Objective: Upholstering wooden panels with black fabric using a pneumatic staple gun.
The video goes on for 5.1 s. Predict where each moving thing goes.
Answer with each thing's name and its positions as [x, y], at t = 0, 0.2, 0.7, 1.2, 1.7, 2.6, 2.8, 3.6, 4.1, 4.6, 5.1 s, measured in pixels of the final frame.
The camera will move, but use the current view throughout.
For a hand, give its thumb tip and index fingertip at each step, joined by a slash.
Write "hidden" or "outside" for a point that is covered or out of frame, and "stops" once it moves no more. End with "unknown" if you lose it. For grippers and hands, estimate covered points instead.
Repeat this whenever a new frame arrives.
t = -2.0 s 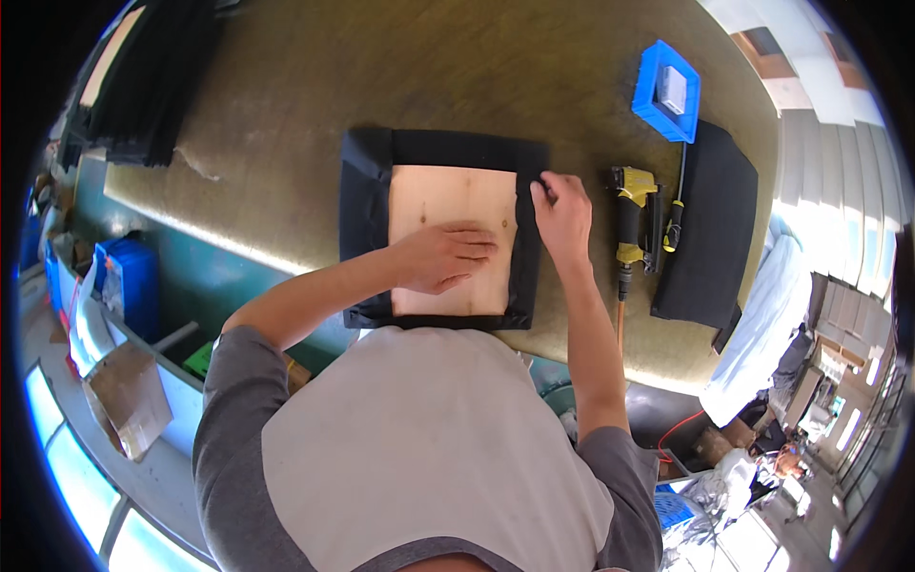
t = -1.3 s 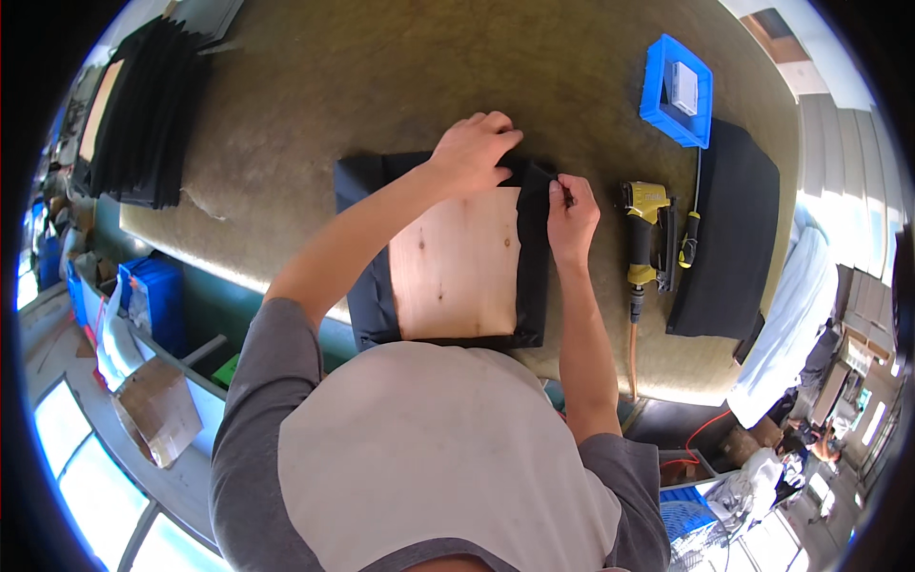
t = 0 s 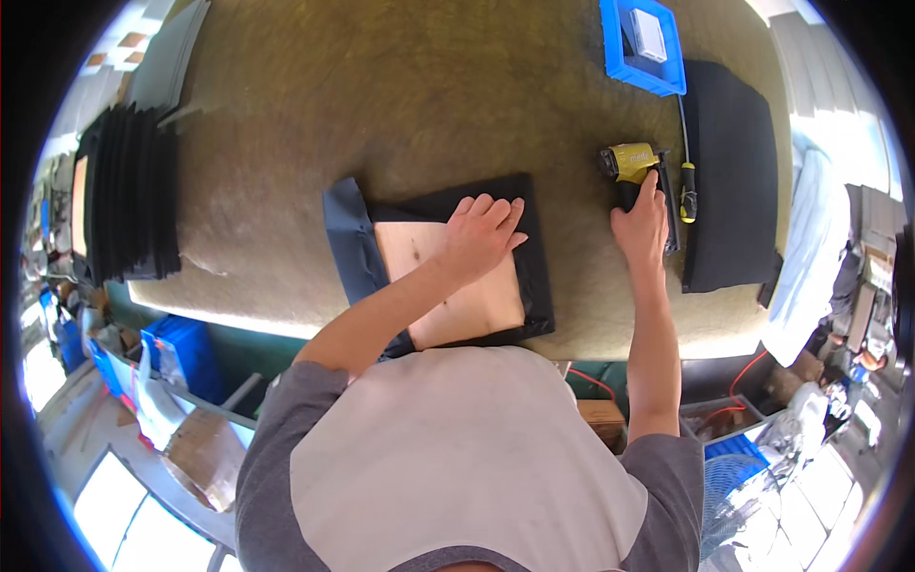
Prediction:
wooden panel wrapped in black fabric: [446, 272] [449, 273] [457, 267] [450, 268] [450, 274] [470, 274] [476, 274] [461, 279] [465, 279] [478, 270] [479, 274]
yellow pneumatic staple gun: [638, 189] [640, 205] [577, 234] [571, 193] [579, 193] [579, 193] [579, 193] [423, 229] [448, 247] [556, 268] [551, 244]
left hand: [520, 237]/[520, 204] [523, 240]/[525, 209] [529, 243]/[526, 222] [361, 220]/[323, 201] [375, 244]/[368, 233] [404, 286]/[388, 237] [406, 284]/[392, 245] [409, 277]/[399, 252] [397, 281]/[392, 266] [470, 229]/[471, 207] [470, 260]/[471, 226]
right hand: [626, 209]/[653, 175] [620, 218]/[622, 212] [571, 251]/[572, 248] [547, 222]/[549, 171] [381, 200]/[369, 192] [419, 267]/[405, 251] [553, 217]/[562, 180] [427, 256]/[423, 246] [447, 274]/[447, 261] [545, 295]/[553, 289] [534, 268]/[536, 272]

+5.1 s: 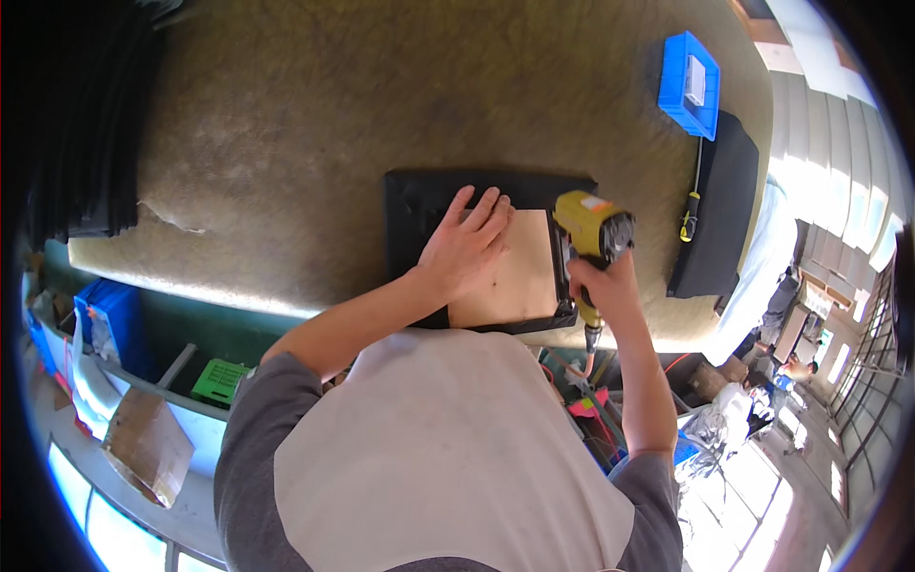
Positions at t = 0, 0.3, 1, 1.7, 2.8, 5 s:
wooden panel wrapped in black fabric: [493, 257] [495, 256] [499, 254] [489, 257] [478, 233] hidden
yellow pneumatic staple gun: [590, 243] [559, 234] [507, 232] [615, 243] [651, 276] [651, 276]
left hand: [497, 244]/[508, 210] [494, 256]/[507, 223] [461, 256]/[462, 226] [534, 259]/[545, 225] [387, 310]/[364, 292] [367, 185]/[370, 151]
right hand: [570, 262]/[569, 266] [550, 258]/[548, 258] [500, 252]/[500, 246] [596, 256]/[596, 248] [549, 269]/[574, 234] [673, 263]/[680, 262]

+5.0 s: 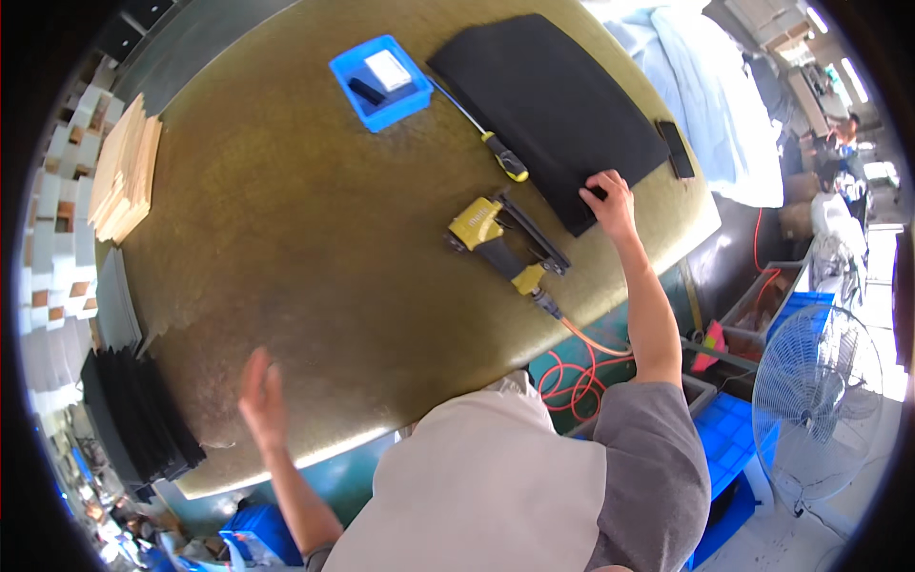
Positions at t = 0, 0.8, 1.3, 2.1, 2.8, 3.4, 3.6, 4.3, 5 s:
black fabric sheet: [555, 114] [555, 134] [320, 234] [340, 243] stops
stack of plywood panels: [126, 172] [126, 172] [126, 172] [126, 172] [126, 185] [143, 183] [144, 178] [144, 176] [209, 115]
left hand: [273, 369]/[261, 350] [556, 166]/[560, 171] [227, 300]/[237, 288] [311, 358]/[313, 377] [137, 219]/[130, 223] [148, 210]/[145, 203] [154, 207]/[150, 198] [145, 218]/[137, 211] [176, 170]/[189, 163]
right hand: [586, 194]/[592, 186] [585, 223]/[598, 194] [428, 212]/[410, 202] [465, 327]/[452, 310] [314, 245]/[298, 227] [153, 170]/[165, 175] [154, 169]/[162, 175] [194, 128]/[204, 129] [307, 79]/[314, 81]

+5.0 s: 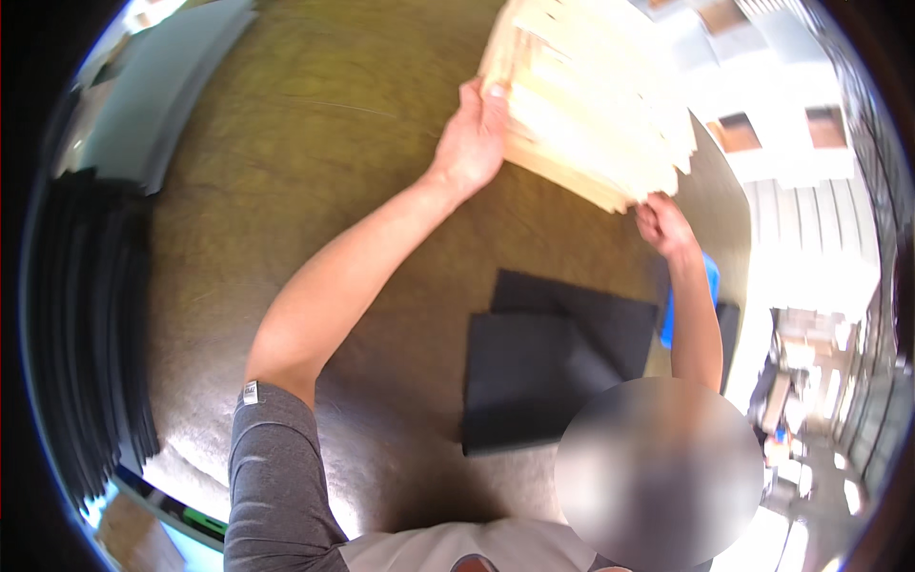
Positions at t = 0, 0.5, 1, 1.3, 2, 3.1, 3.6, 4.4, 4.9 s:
black fabric sheet: [550, 357] [544, 351] [581, 368] [521, 392] [515, 390] [522, 403] stops
stack of plywood panels: [589, 100] [670, 268] stops
plywood panel: hidden hidden hidden hidden hidden [659, 160] [694, 289] [542, 412] [538, 412]
left hand: [497, 85]/[482, 81] [519, 317]/[530, 265] [529, 464]/[539, 464] [480, 522]/[494, 513] [576, 484]/[584, 467] [581, 501]/[593, 480] [574, 492]/[588, 473] [567, 502]/[583, 482] [567, 505]/[585, 484]
right hand: [640, 189]/[646, 203] [572, 324]/[583, 297] [578, 448]/[588, 438] [558, 497]/[555, 497] [554, 514]/[555, 501] [697, 229]/[679, 230] [721, 330]/[706, 323] [607, 452]/[590, 443] [604, 449]/[588, 448]

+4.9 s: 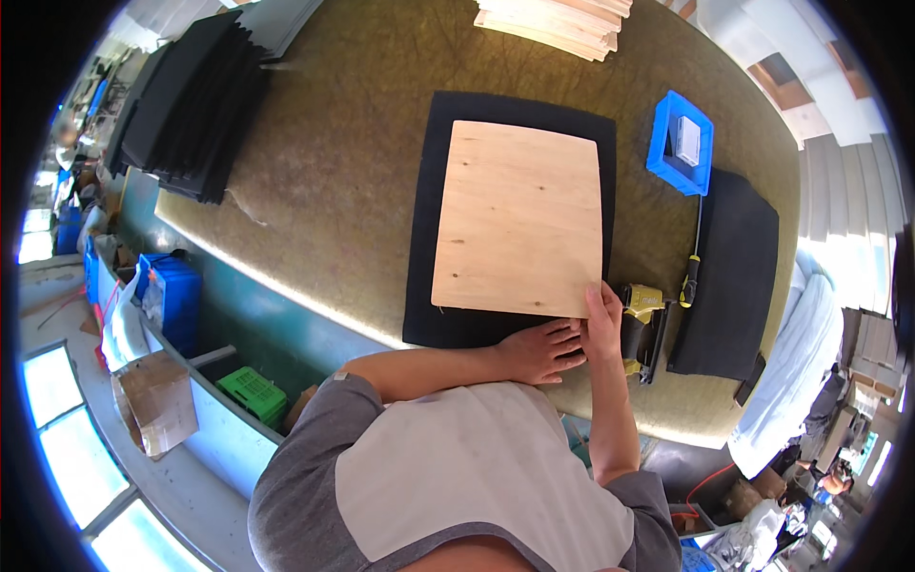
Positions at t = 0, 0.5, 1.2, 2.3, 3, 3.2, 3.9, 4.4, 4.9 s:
yellow pneumatic staple gun: [640, 326] [640, 326] [640, 326] [649, 331] [619, 223] [624, 226] [530, 169] [569, 184] [592, 199]
black fabric sheet: [508, 222] [508, 222] [504, 239] [510, 255] [511, 251] stops
plywood panel: [519, 217] [517, 221] [510, 229] [511, 248] stops
left hand: [560, 382]/[583, 358] [557, 383]/[580, 361] [549, 265]/[568, 238] [558, 221]/[558, 206] [555, 224]/[563, 204] [550, 217]/[558, 191] [474, 182]/[468, 165] [474, 184]/[467, 167] [509, 196]/[506, 172]
right hand: [592, 283]/[577, 282] [589, 290]/[591, 308] [589, 149]/[594, 126] [632, 348]/[661, 325] [611, 233]/[610, 229] [612, 239]/[610, 232] [529, 190]/[529, 188] [563, 200]/[562, 198] [583, 213]/[583, 210]

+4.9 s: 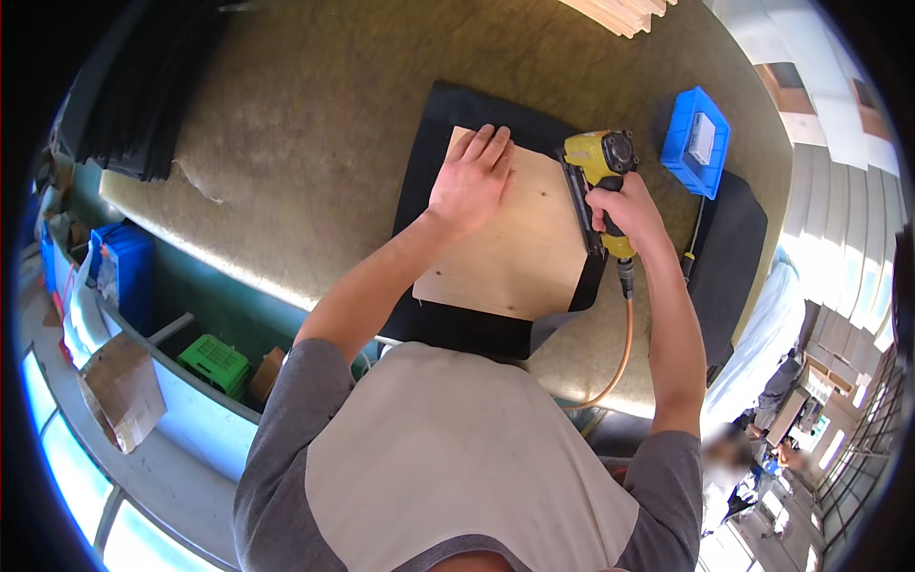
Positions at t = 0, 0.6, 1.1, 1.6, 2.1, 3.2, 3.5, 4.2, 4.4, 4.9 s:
yellow pneumatic staple gun: [599, 186] [637, 282] [644, 302] [644, 302] [643, 296] [584, 323] [580, 309] [542, 256] [547, 253] [492, 295]
black fabric sheet: [500, 222] [496, 226] [502, 232] [501, 207] [507, 204] [510, 198] [515, 203] stops
plywood panel: [503, 229] [502, 222] [499, 220] [503, 202] [507, 198] [516, 198] stops
left hand: [510, 172]/[509, 143] [495, 158]/[497, 131] [539, 248]/[556, 226] [543, 273]/[562, 235] [555, 281]/[569, 240] [561, 251]/[574, 230] [435, 270]/[426, 227] [440, 264]/[430, 259] [443, 248]/[418, 251] [451, 242]/[433, 245]
right hand: [592, 202]/[591, 198] [602, 303]/[629, 274] [544, 341]/[546, 334] [547, 287]/[560, 286] [616, 309]/[653, 291] [566, 327]/[567, 330] [565, 323]/[570, 319] [531, 275]/[538, 275] [534, 274]/[539, 275] [490, 318]/[493, 299]

